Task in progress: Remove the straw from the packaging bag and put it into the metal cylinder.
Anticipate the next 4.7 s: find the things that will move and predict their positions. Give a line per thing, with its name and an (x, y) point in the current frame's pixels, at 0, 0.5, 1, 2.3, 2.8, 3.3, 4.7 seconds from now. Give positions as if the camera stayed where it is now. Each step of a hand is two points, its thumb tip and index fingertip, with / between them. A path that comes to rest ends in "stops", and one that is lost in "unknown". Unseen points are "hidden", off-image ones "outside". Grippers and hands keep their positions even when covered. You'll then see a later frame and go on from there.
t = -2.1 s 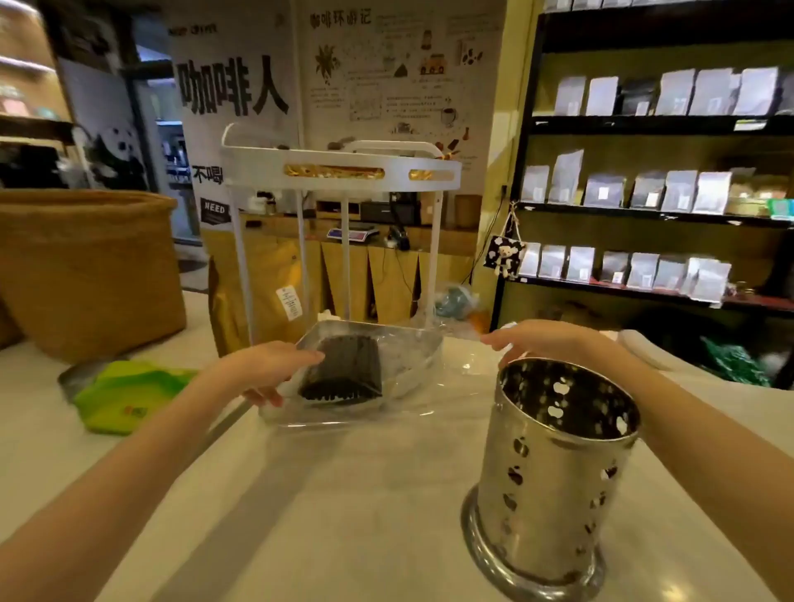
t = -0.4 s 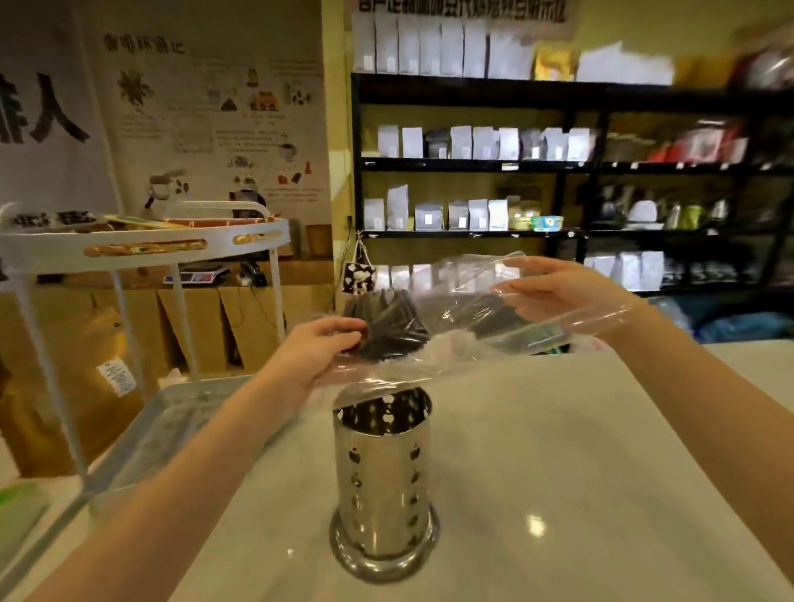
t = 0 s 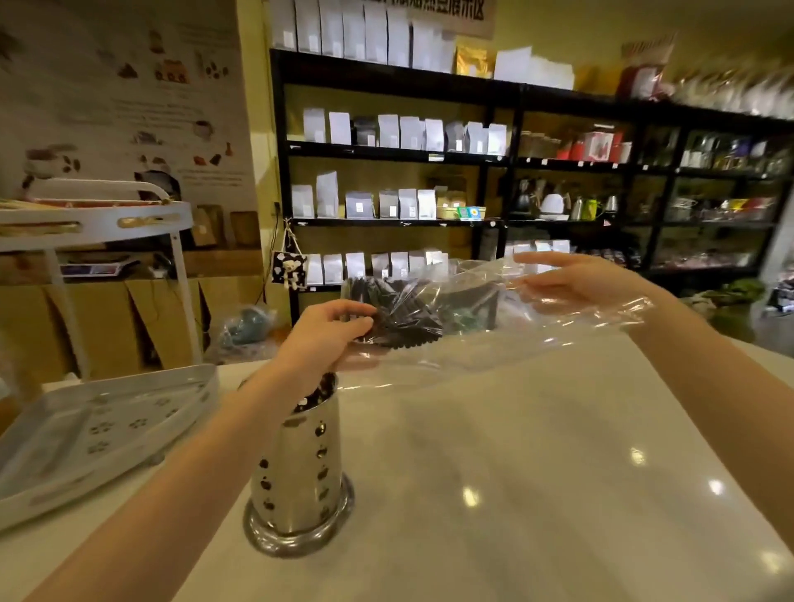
clear plastic bag: (478, 323) (500, 454) (478, 475) (470, 494) (477, 489) (491, 501) (498, 466)
bundle of black straws: (395, 314) (423, 416) (409, 450) (422, 447) stops
left hand: (370, 321)/(380, 311) (419, 440)/(426, 424) (397, 468)/(394, 455) (402, 522)/(411, 477) (429, 517)/(421, 470) (424, 521)/(418, 471) (547, 497)/(539, 461)
right hand: (526, 285)/(508, 264) (534, 399)/(518, 377) (521, 444)/(510, 421) (426, 556)/(407, 538) (435, 533)/(427, 535) (499, 524)/(497, 531) (555, 526)/(536, 530)

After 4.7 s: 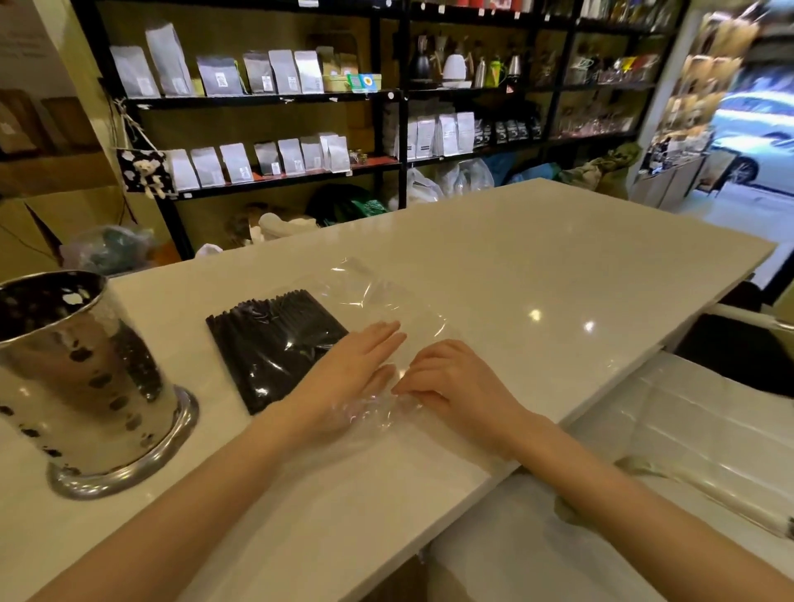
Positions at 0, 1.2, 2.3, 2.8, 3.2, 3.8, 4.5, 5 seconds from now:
clear plastic bag: (354, 348) (375, 392) (359, 399) (357, 328) (358, 244) (242, 115) (114, 145) (114, 147)
bundle of black straws: (275, 345) (275, 345) (291, 349) (272, 310) (260, 276) (80, 155) outside outside
left hand: (400, 367)/(401, 335) (363, 373)/(356, 349) (255, 361)/(232, 352) (245, 326)/(256, 343) (246, 277)/(295, 296) (20, 83)/(101, 103) outside outside
right hand: (407, 392)/(394, 399) (440, 405)/(424, 402) (372, 291)/(381, 293) (294, 184)/(297, 192) (228, 49)/(233, 59) outside outside outside

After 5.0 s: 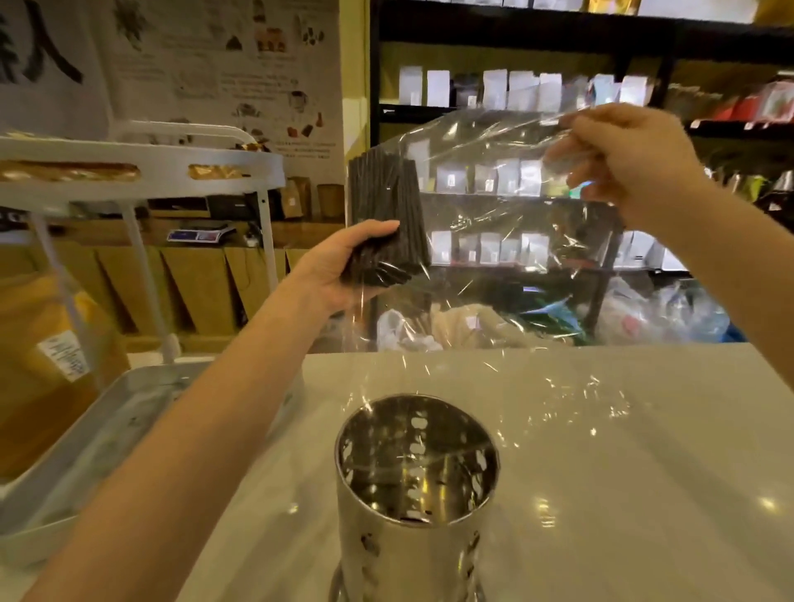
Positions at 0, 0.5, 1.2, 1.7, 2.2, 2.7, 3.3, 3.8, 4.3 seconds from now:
clear plastic bag: (484, 267) (488, 258) (507, 235) (519, 246) (523, 256) (505, 233) (497, 230) (484, 216) (494, 191)
bundle of black straws: (387, 221) (385, 231) (373, 242) (396, 312) (412, 327) (399, 337) (403, 354) stops
left hand: (399, 232)/(404, 228) (400, 246)/(409, 248) (386, 239)/(393, 224) (409, 248)/(412, 228) (388, 220)/(416, 243) (292, 192)/(425, 238) (371, 318)/(403, 329) (370, 359)/(418, 350) (392, 348)/(413, 333)
right hand: (577, 117)/(560, 118) (612, 106)/(594, 104) (608, 75)/(613, 80) (619, 73)/(623, 100) (601, 106)/(594, 119) (604, 125)/(604, 122) (590, 128)/(584, 124) (595, 128)/(599, 122) (622, 95)/(606, 113)

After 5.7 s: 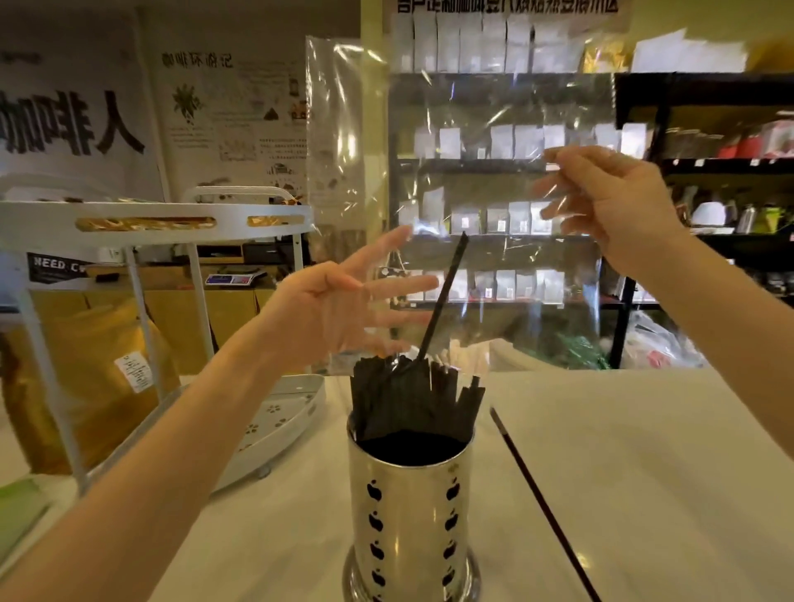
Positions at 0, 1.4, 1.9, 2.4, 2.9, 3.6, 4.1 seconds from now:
clear plastic bag: (465, 211) (470, 192) (466, 164) (480, 137) (475, 145) (494, 116) (478, 115)
single black straw: (442, 300) (442, 300) (442, 300) (442, 300) (427, 264) (435, 248) (406, 314)
left hand: (373, 289)/(418, 237) (327, 274)/(424, 307) (325, 278)/(428, 310) (355, 289)/(430, 318) (422, 354)/(431, 330) (418, 361)/(433, 332) (432, 355)/(440, 343)
right hand: (561, 142)/(545, 150) (565, 86)/(548, 90) (585, 49)/(574, 53) (590, 1)/(580, 8) outside outside outside

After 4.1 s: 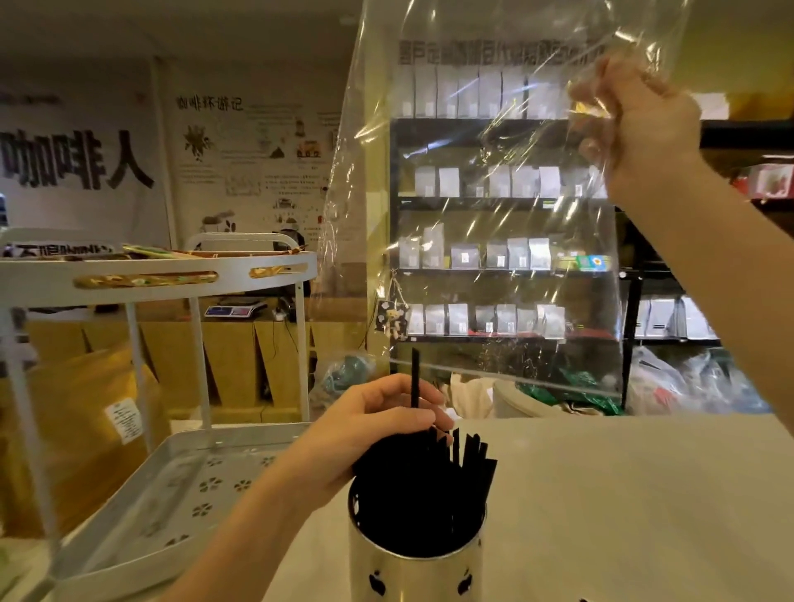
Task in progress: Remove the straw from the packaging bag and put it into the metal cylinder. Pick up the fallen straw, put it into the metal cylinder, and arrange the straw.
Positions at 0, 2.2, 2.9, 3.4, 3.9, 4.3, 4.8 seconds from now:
clear plastic bag: (484, 174) outside outside stops
single black straw: hidden outside outside (693, 461) (468, 406) (374, 347) (453, 344)
left hand: (441, 424)/(449, 410) outside outside (657, 507)/(606, 426) (409, 323)/(400, 280) (309, 278)/(306, 248) (425, 470)/(442, 445)
right hand: (612, 56)/(601, 65) outside outside (661, 454)/(650, 458) (474, 414)/(463, 423) (483, 424)/(456, 397) (466, 223)/(455, 219)

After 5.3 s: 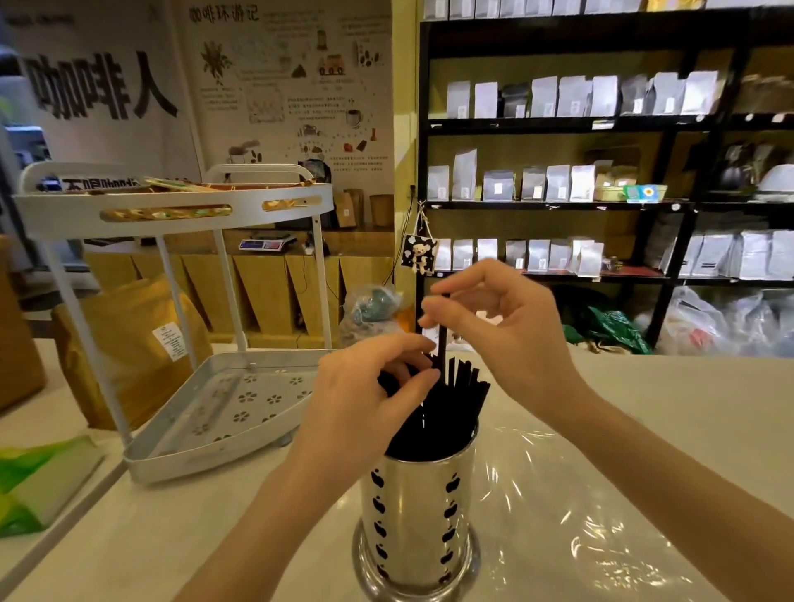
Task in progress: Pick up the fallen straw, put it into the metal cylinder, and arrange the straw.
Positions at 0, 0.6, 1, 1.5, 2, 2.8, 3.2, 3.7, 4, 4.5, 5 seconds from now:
bundle of black straws: (434, 412) (434, 412) (421, 398) (417, 409) (418, 425) stops
single black straw: hidden hidden hidden hidden hidden hidden (463, 424) (462, 425) (461, 374) (455, 211) (383, 316)
left hand: (438, 371)/(446, 338) (417, 411)/(375, 308) (426, 437)/(426, 369) (446, 443)/(435, 351) (451, 490)/(426, 354) (460, 443)/(470, 391) (460, 443)/(470, 386) (463, 445)/(477, 384) (426, 378)/(454, 350) (340, 276)/(354, 248) (382, 231)/(399, 229)
right hand: (424, 304)/(429, 294) (441, 381)/(450, 307) (446, 404)/(431, 349) (425, 417)/(412, 362) (448, 463)/(424, 389) (464, 426)/(448, 404) (462, 433)/(454, 415) (460, 433)/(449, 421) (447, 347)/(448, 340) (546, 167)/(554, 149) (437, 378)/(427, 391)

